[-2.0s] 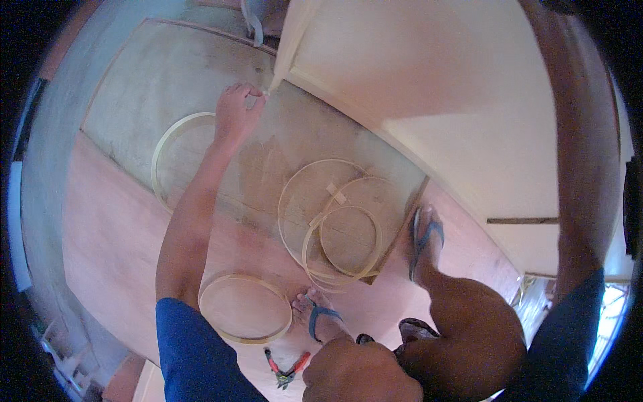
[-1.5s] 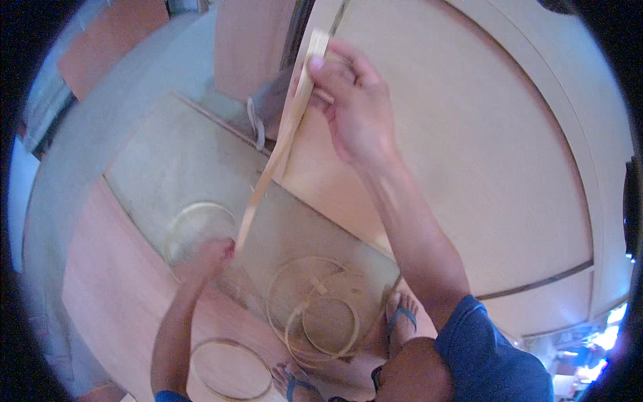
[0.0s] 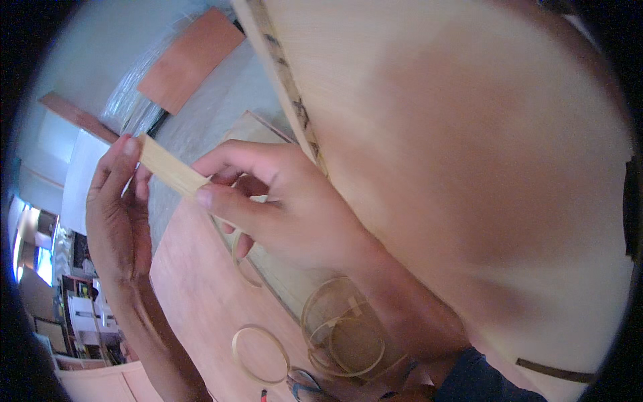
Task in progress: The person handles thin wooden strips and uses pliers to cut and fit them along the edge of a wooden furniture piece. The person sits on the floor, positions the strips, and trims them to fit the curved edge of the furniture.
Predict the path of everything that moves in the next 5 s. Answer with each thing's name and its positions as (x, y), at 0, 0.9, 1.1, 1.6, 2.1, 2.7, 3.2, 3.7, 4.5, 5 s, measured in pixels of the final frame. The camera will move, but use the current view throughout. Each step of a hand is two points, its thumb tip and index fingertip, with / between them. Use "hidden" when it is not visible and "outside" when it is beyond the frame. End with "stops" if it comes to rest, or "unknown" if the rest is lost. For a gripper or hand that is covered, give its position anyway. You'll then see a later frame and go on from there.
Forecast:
long pale wood edging strip: (201, 189) (273, 154) (275, 151) (292, 144) (297, 105) (312, 86) (316, 82) (310, 80) (299, 79) (297, 64)
left hand: (125, 140)/(132, 133) (227, 73)/(225, 61) (223, 64)/(221, 55) (250, 59)/(251, 72) (247, 9)/(237, 6) (252, 1)/(244, 6) (260, 0)/(247, 7) outside/(247, 4) (263, 25)/(252, 27) (263, 19)/(258, 23)
right hand: (206, 197)/(203, 191) (266, 146)/(259, 137) (277, 157)/(270, 158) (298, 163)/(288, 176) (297, 136)/(310, 90) (316, 122)/(330, 91) (323, 110)/(336, 84) (317, 113)/(330, 87) (309, 114)/(322, 89) (313, 139)/(319, 96)

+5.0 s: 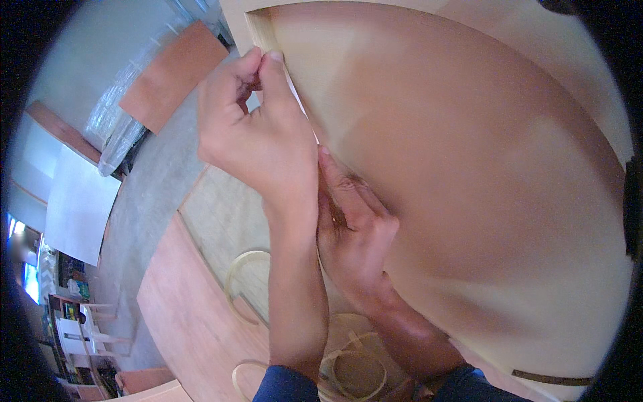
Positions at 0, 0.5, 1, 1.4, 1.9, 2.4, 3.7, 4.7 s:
long pale wood edging strip: (304, 113) (315, 137) (315, 164) (317, 167) (319, 172) (319, 181) (320, 182) (320, 191)
left hand: (266, 54)/(260, 60) (265, 41)/(259, 54) (287, 87)/(268, 87) (283, 83)/(274, 93) (285, 79)/(269, 91) (289, 120)/(279, 126) (298, 131)/(287, 138) (311, 160)/(296, 164)
right hand: (319, 193)/(328, 149) (318, 194)/(328, 152) (322, 212)/(334, 172) (326, 220)/(334, 181) (327, 226)/(338, 191) (329, 231)/(339, 199) (335, 235)/(342, 203) (334, 240)/(337, 210)

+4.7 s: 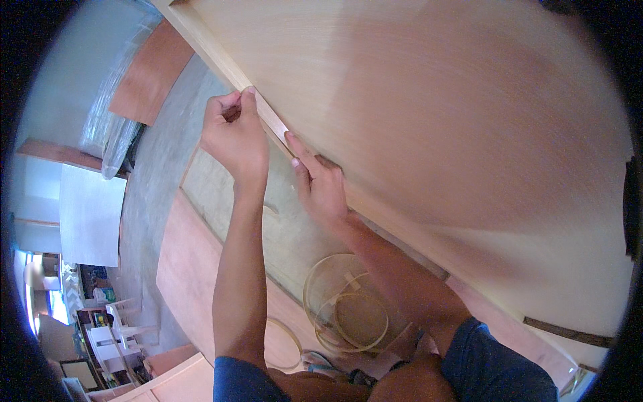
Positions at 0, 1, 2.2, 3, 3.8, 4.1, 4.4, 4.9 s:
long pale wood edging strip: (269, 118) (268, 119) (258, 114) (254, 106) (265, 129) (270, 130) (268, 124) (272, 131)
left hand: (250, 89)/(240, 98) (260, 100)/(250, 110) (273, 120)/(264, 129) (265, 108)/(252, 113) (279, 136)/(271, 138) (285, 135)/(274, 139) (283, 134)/(272, 139) (291, 150)/(281, 152)
right hand: (298, 167)/(292, 135) (292, 166)/(292, 136) (308, 179)/(296, 149) (298, 175)/(293, 148) (317, 179)/(316, 190) (320, 175)/(318, 179) (309, 169)/(309, 170) (301, 167)/(300, 167)

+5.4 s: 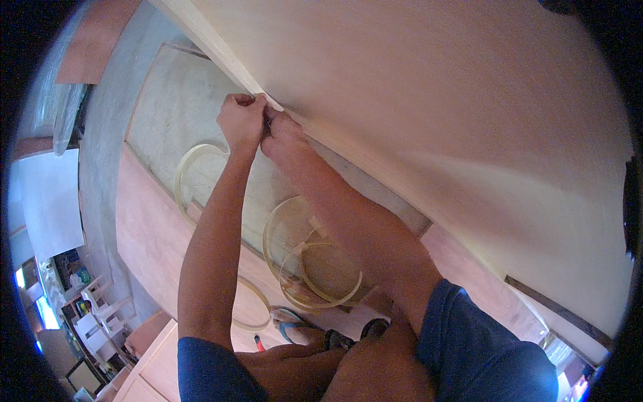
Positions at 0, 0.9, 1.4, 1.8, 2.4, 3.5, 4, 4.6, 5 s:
long pale wood edging strip: (229, 60) (233, 64) (228, 100) stops
red and black handled snips: (259, 345) (259, 345) (259, 345) (259, 345) (263, 364) (178, 213) (205, 107) (254, 95) (295, 169)
closed coil of wood edging: (249, 303) (249, 303) (249, 303) (249, 303) (249, 303) (249, 303) (198, 305) (112, 180) (163, 123)
left hand: (259, 95)/(248, 101) (267, 101)/(262, 107) (231, 196)/(218, 188) (259, 360)/(251, 353) (289, 357)/(261, 356) (261, 306)/(251, 306) (184, 311)/(184, 308) (132, 184)/(130, 180) (177, 150)/(173, 141)
right hand: (250, 120)/(251, 115) (277, 137)/(273, 133) (296, 184)/(304, 164) (295, 171)/(294, 149) (278, 208)/(278, 189) (189, 238)/(190, 231) (211, 169)/(211, 161) (235, 176)/(221, 148) (257, 253)/(259, 243)

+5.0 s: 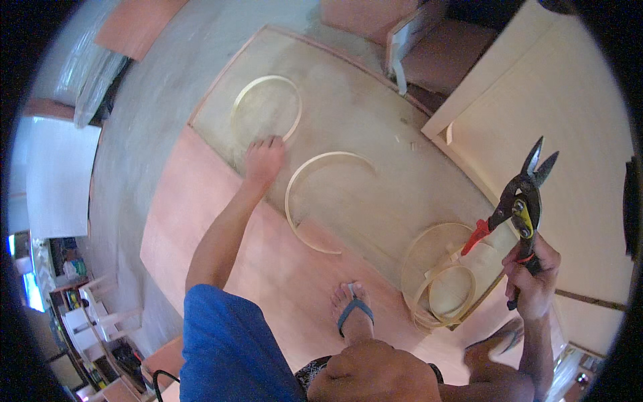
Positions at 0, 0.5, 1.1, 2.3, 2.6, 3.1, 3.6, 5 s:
long pale wood edging strip: (482, 80) (482, 80) (482, 80) (494, 77) (495, 71) (496, 87) (496, 87) (489, 99)
red and black handled snips: (518, 201) (532, 262) (568, 283) (463, 235) (421, 195) (421, 190) (418, 197) (437, 181)
closed coil of wood edging: (266, 113) (254, 120) (249, 137) stops
left hand: (280, 149)/(277, 137) (262, 167)/(239, 140) (378, 254)/(373, 249) (445, 140)/(438, 143) (443, 135)/(435, 139) (437, 141)/(433, 138) (407, 149)/(408, 145) (442, 134)/(435, 135)
right hand: (510, 265)/(509, 257) (519, 313)/(522, 305) (546, 328)/(553, 295) (448, 267)/(440, 255) (394, 212)/(385, 207) (400, 209)/(381, 190) (390, 219)/(380, 224) (418, 192)/(402, 188)

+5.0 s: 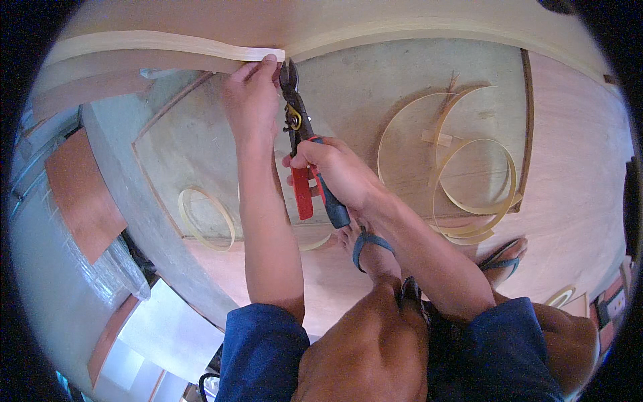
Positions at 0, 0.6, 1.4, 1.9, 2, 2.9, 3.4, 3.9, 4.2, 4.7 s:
long pale wood edging strip: (161, 40) (172, 42) (175, 41) (181, 40) (183, 41) (174, 29) (175, 30) (163, 39) (159, 40) (161, 32)
left hand: (270, 57)/(274, 60) (272, 59)/(275, 61) (273, 59)/(277, 62) (273, 59)/(275, 61) (275, 60)/(276, 61) (266, 63)/(271, 67) (269, 58)/(275, 63) (265, 58)/(280, 57) (274, 51)/(283, 50) (274, 59)/(281, 63)
right hand: (295, 156)/(289, 161) (293, 149)/(286, 155) (290, 151)/(292, 159) (289, 148)/(295, 155) (290, 151)/(301, 154) (278, 158)/(274, 152) (286, 169)/(282, 160) (308, 153)/(309, 150) (271, 190)/(319, 141) (266, 181)/(297, 142)

